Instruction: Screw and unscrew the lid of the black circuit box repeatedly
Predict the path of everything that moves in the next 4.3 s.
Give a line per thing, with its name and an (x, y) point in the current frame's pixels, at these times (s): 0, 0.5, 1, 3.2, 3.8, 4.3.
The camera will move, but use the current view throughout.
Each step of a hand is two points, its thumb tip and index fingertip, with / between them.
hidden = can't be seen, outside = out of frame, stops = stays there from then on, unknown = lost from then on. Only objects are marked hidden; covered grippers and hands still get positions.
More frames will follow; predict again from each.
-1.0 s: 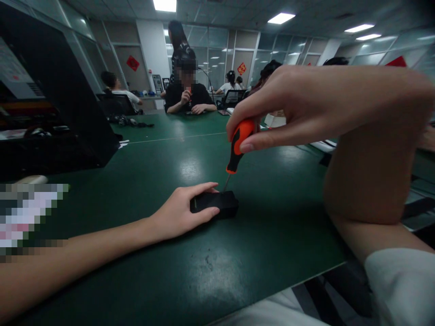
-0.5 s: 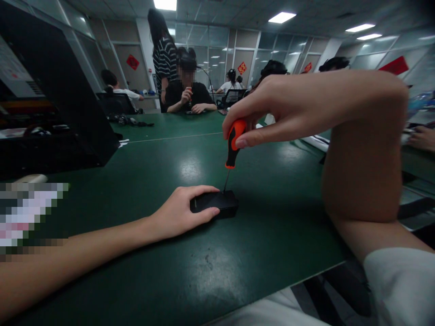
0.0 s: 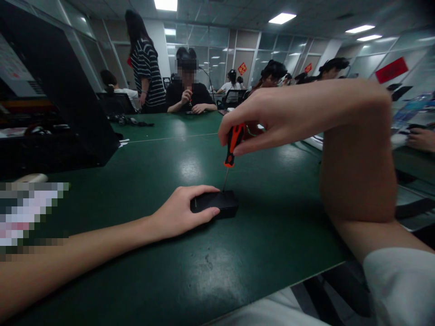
orange and black screwdriver: (230, 157) (234, 158) (235, 160) (244, 169) (245, 169) hidden
right hand: (235, 156)/(225, 151) (237, 156)/(214, 146) (238, 159)/(219, 156) (236, 178)/(237, 168) (235, 178)/(235, 172) unknown

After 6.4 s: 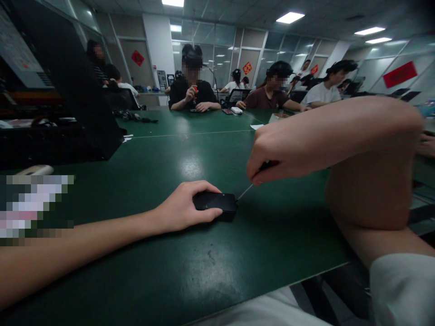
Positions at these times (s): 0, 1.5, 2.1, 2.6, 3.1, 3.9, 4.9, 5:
orange and black screwdriver: (260, 176) (245, 188) (249, 178) (248, 180) (252, 180) (240, 187) (232, 189) (232, 189)
right hand: (251, 175)/(259, 175) (238, 196)/(236, 186) (243, 187)/(241, 177) (241, 190)/(240, 180) (244, 186)/(247, 179) (234, 197)/(235, 192) (228, 195)/(226, 193) (227, 196)/(226, 195)

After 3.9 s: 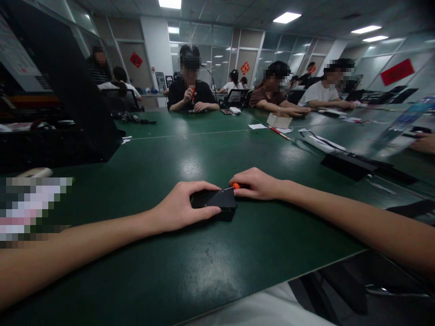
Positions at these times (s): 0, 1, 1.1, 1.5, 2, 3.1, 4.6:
black box lid: (213, 198) (213, 198) (212, 199) (213, 199) (213, 198) (207, 189) (208, 174)
left hand: (220, 211)/(221, 193) (220, 212)/(222, 193) (220, 212)/(223, 193) (220, 212)/(224, 194) (219, 211)/(216, 191) (213, 194)/(216, 187) (202, 176)/(205, 171)
right hand: (232, 195)/(233, 191) (226, 193)/(224, 192) (225, 194)/(224, 194) (227, 195)/(222, 192) (227, 195)/(222, 192) (230, 191)/(225, 185) (227, 183)/(219, 167)

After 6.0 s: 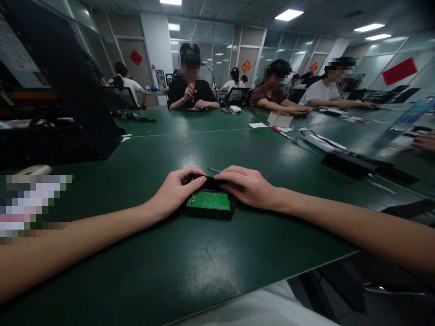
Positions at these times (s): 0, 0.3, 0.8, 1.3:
black box lid: (207, 182) (206, 178) (203, 171) (203, 173)
black box with green circuit board: (209, 205) (209, 205) (208, 205) (267, 124)
left hand: (208, 180)/(209, 179) (204, 174)/(205, 173) (196, 173)/(200, 166) (196, 172)/(201, 167)
right hand: (225, 186)/(213, 181) (227, 183)/(215, 176) (207, 219)/(193, 190) (265, 128)/(267, 113)

